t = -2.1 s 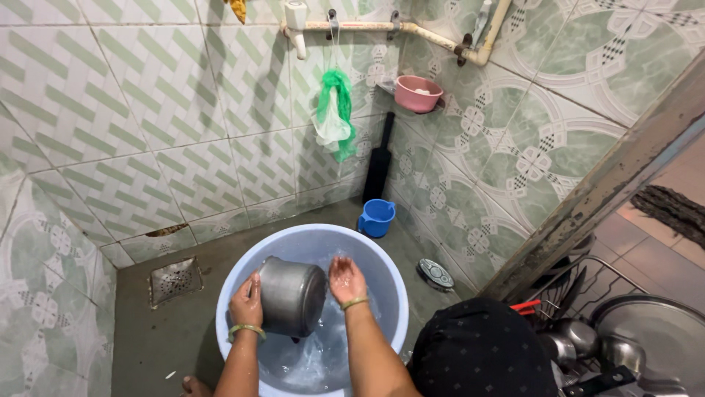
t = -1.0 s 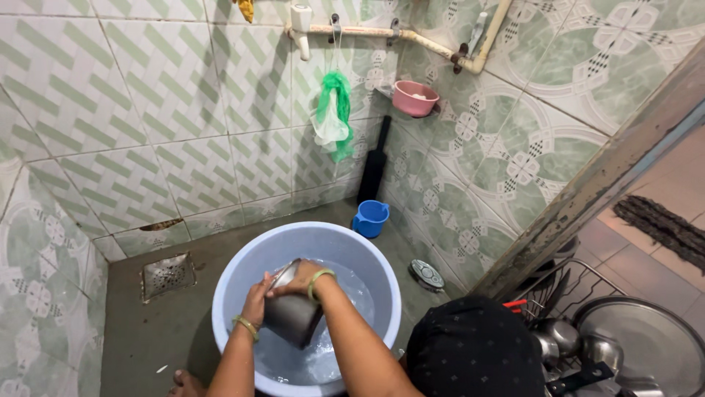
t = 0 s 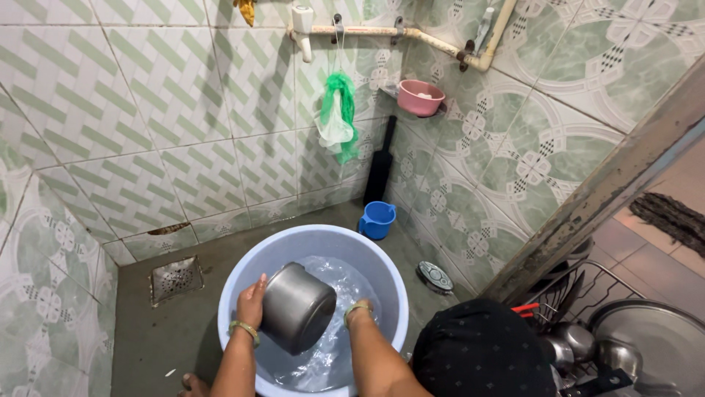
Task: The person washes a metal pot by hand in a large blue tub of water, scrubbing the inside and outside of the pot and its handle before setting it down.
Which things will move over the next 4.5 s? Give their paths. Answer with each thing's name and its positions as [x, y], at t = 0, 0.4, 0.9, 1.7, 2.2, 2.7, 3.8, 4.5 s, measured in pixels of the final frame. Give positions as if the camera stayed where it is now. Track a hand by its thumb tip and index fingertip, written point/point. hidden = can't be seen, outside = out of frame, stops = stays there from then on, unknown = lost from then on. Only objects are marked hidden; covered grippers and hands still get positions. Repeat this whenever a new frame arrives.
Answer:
left hand: [265, 278]/[271, 286] [265, 277]/[269, 285] [253, 276]/[271, 277] [270, 283]/[278, 304] [275, 285]/[279, 298] [271, 280]/[273, 292] [258, 283]/[262, 270] [274, 284]/[283, 277]
right hand: [347, 286]/[343, 293] [318, 248]/[311, 250] [266, 326]/[260, 265] [286, 292]/[298, 275] [311, 270]/[309, 268] [343, 284]/[338, 288] [265, 313]/[267, 266] [270, 310]/[299, 258]

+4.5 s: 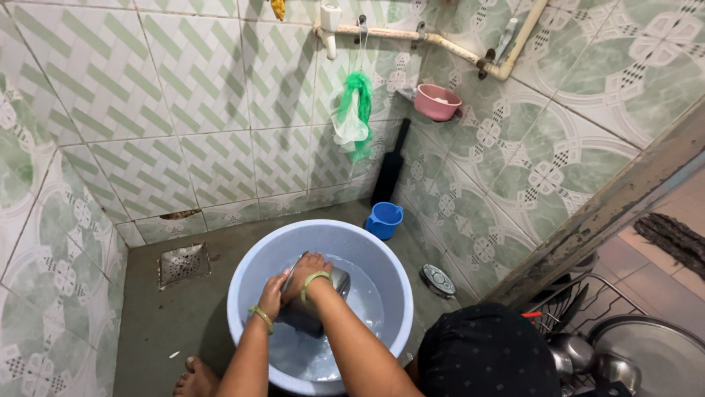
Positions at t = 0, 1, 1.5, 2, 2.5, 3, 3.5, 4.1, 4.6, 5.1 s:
metal pot with black handle: [312, 298] [302, 287] [296, 276] [296, 275] [321, 299] [327, 298] [334, 304] [336, 306] [331, 297] [324, 305]
left hand: [286, 274]/[294, 268] [273, 264]/[283, 270] [266, 258]/[274, 272] [269, 262]/[274, 265] [287, 268]/[297, 279] [289, 283]/[298, 300] [290, 277]/[296, 287] [289, 283]/[296, 295] [288, 260]/[288, 268] [281, 259]/[287, 269]
right hand: [282, 299]/[312, 251] [356, 275]/[349, 281] [305, 233]/[300, 242] [319, 243]/[322, 242] [312, 271]/[312, 265] [342, 263]/[344, 267] [364, 267]/[360, 275] [370, 269]/[369, 281] [369, 272]/[359, 277] [361, 273]/[345, 279]

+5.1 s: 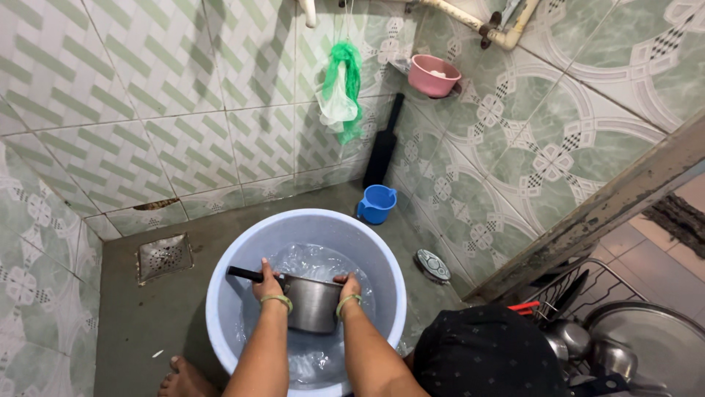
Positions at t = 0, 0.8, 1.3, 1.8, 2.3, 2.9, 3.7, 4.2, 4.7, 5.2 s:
metal pot with black handle: [312, 304] [309, 315] [295, 302] [299, 296] [303, 303] [306, 308] [301, 309] [304, 305] [302, 309] [302, 311]
left hand: [263, 257]/[270, 267] [263, 266]/[271, 279] [245, 264]/[257, 276] [264, 257]/[271, 271] [281, 256]/[286, 250] [275, 252]/[283, 266] [264, 252]/[268, 256] [280, 257]/[281, 265] [281, 256]/[283, 269] [299, 261]/[300, 272]
right hand: [351, 268]/[334, 275] [346, 279]/[336, 289] [318, 284]/[318, 286] [348, 278]/[343, 279] [291, 228]/[287, 244] [334, 278]/[330, 282] [293, 227]/[290, 238] [348, 275]/[341, 278] [293, 254]/[294, 261] [294, 293]/[303, 280]

